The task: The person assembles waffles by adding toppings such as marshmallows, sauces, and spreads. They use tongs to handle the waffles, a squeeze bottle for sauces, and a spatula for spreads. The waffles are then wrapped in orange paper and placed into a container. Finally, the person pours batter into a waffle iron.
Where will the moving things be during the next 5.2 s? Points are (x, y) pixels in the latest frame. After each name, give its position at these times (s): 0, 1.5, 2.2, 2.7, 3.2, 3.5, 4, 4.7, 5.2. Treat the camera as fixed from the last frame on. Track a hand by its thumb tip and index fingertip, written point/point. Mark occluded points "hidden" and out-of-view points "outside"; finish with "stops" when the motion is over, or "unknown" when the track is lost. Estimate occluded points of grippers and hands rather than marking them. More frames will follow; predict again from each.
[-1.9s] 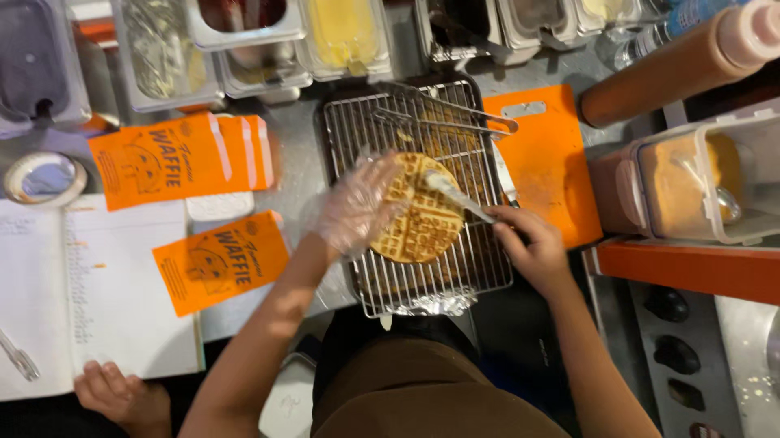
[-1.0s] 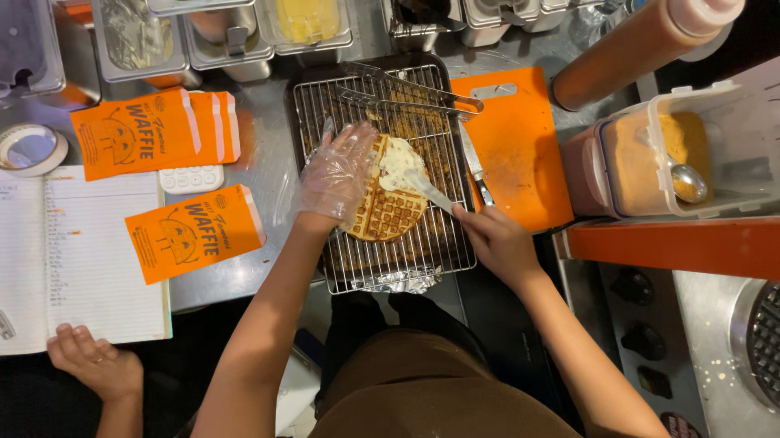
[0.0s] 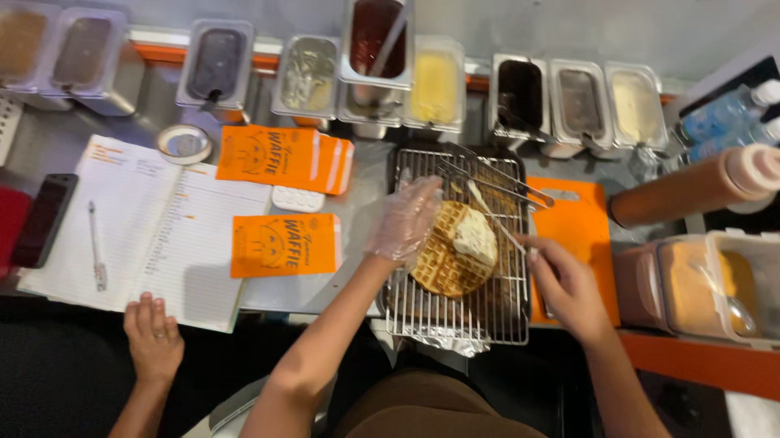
round waffle: (452, 248) (444, 232) (444, 232) (452, 232) stops
metal spatula with dark handle: (495, 218) (304, 63) (498, 230) (471, 266) (492, 238) (464, 285) (474, 281) (470, 263) (506, 294)
left hand: (432, 203)/(440, 183) (272, 100)/(280, 103) (408, 199)/(408, 184) (444, 207)/(444, 179) stops
right hand: (525, 254)/(513, 236) (315, 43)/(314, 53) (524, 250)/(516, 232) (501, 290)/(494, 269) (514, 274)/(507, 257) (495, 315)/(483, 290) (501, 324)/(496, 294) (497, 303)/(493, 276) (520, 335)/(520, 305)

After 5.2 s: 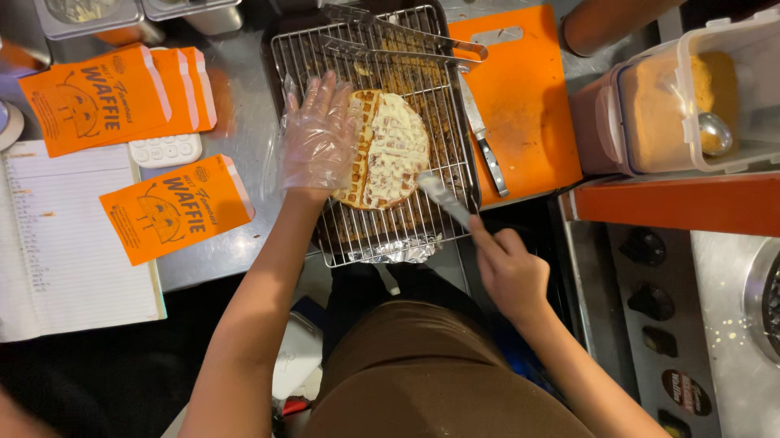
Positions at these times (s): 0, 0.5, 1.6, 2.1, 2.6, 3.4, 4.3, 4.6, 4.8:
round waffle: (373, 150) (375, 149) (371, 155) (372, 158) (373, 155) (390, 189) (310, 138) (336, 124) (328, 128)
metal spatula with dark handle: (452, 206) (425, 208) (422, 127) (424, 229) (425, 225) outside (111, 3) stops
left hand: (353, 118)/(347, 83) (355, 117)/(348, 81) (351, 122)/(345, 87) (353, 124)/(347, 86) (349, 124)/(346, 87) (353, 127)/(353, 131) (353, 148)/(371, 134) (342, 83)/(342, 83) outside
right hand: (476, 246)/(468, 216) (462, 254)/(452, 221) (463, 166)/(449, 140) (464, 260)/(455, 241) (464, 247)/(462, 258) outside outside outside outside

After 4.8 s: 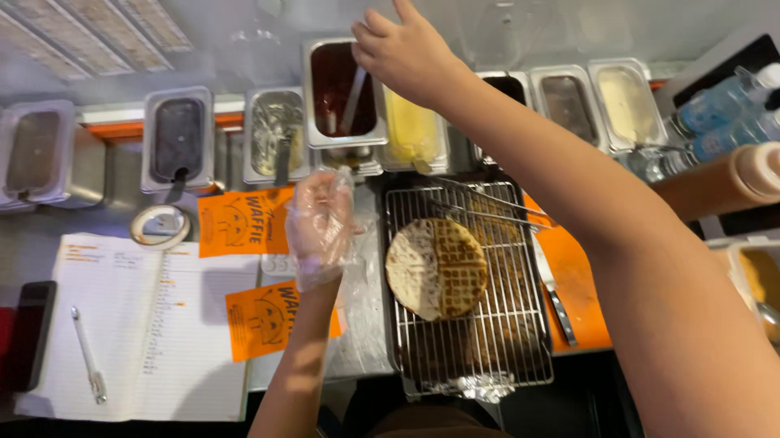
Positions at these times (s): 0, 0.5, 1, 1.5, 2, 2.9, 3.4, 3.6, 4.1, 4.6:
long metal jam spatula: (356, 92) (353, 87) (355, 99) (388, 99) (398, 84) (516, 275) (496, 306) (502, 279) (524, 321) (489, 323)
left hand: (345, 184)/(337, 173) (318, 139)/(309, 128) (314, 141)/(303, 131) (306, 139)/(310, 133) (298, 149)/(296, 139) (461, 328)/(479, 312) (460, 330)/(477, 320) (460, 331)/(477, 321) (461, 340)/(483, 320) (440, 342)/(457, 330)
right hand: (384, 65)/(372, 49) (381, 74)/(369, 76) (386, 88)/(392, 88) (422, 85)/(419, 90) (446, 81)/(436, 86) (547, 304)/(534, 280) (532, 338)/(520, 312) (531, 321)/(518, 296) (559, 363)/(546, 332) (531, 361)/(522, 341)

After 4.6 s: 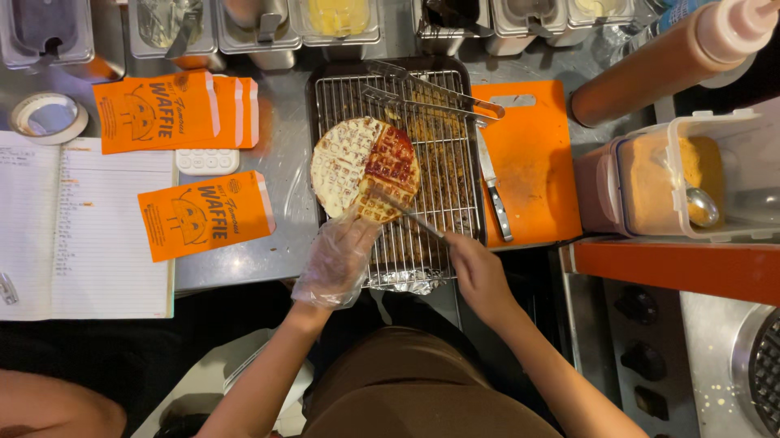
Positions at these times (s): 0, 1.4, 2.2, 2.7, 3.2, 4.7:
long metal jam spatula: (408, 213) (407, 220) outside outside outside (385, 227)
left hand: (361, 238)/(378, 224) (354, 252)/(369, 232) outside (193, 2)/outside outside (281, 198)/(281, 191)
right hand: (453, 251)/(445, 232) (446, 256)/(436, 229) outside outside outside (421, 253)/(414, 238)

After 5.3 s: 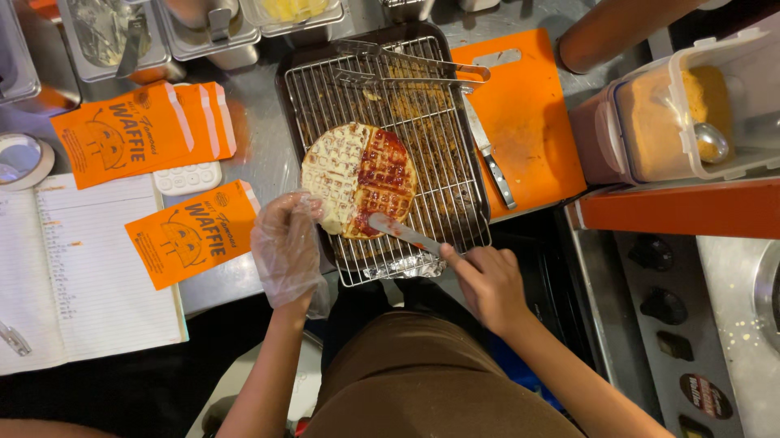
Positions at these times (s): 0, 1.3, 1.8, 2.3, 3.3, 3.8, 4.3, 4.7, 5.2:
round waffle: (358, 180) (384, 180) (397, 167) (393, 176) stops
long metal jam spatula: (412, 237) (478, 209) (432, 100) hidden hidden hidden hidden hidden hidden
left hand: (304, 204)/(308, 201) (373, 158)/(390, 165) (423, 190)/(407, 136) (299, 189)/(292, 163) (398, 288)/(445, 259) (445, 317)/(471, 304) (433, 324)/(444, 290) (421, 278)/(410, 276) (417, 273)/(415, 270)
right hand: (458, 267)/(443, 242) (506, 249)/(503, 231) (475, 171)/(471, 141) unknown

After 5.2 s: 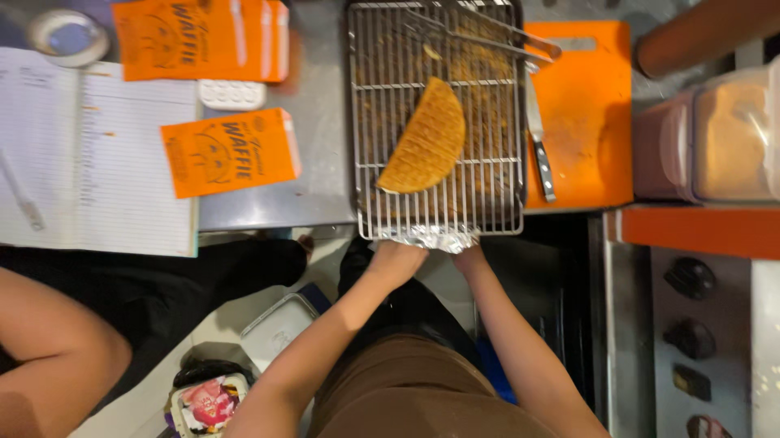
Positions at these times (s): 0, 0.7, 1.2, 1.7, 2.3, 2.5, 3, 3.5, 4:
round waffle: (428, 139) (428, 139) (428, 139) (428, 139) (428, 139) (428, 139) (428, 139) (390, 135) (368, 158)
metal tongs: (485, 34) (449, 7) (383, 122) (394, 217) (433, 300) (375, 302) (414, 236) (406, 159) (368, 181)
orange paper waffle sleeve: (230, 152) (231, 151) (244, 143) (266, 193) (387, 227) (324, 207) (210, 98) (208, 95) (126, 15)
left hand: (424, 245)/(422, 243) (250, 151)/(202, 91) (226, 149)/(237, 121) (241, 184)/(284, 160) (194, 353)/(120, 99) (276, 250)/(267, 92) (131, 65)/outside (127, 56)/outside outside
right hand: (442, 222)/(444, 213) (483, 43)/outside (443, 161)/(444, 130) (462, 237)/(461, 207) (428, 298)/(411, 287) (390, 289)/(372, 285) (425, 259)/(417, 253) (423, 198)/(439, 171) (411, 216)/(423, 195)

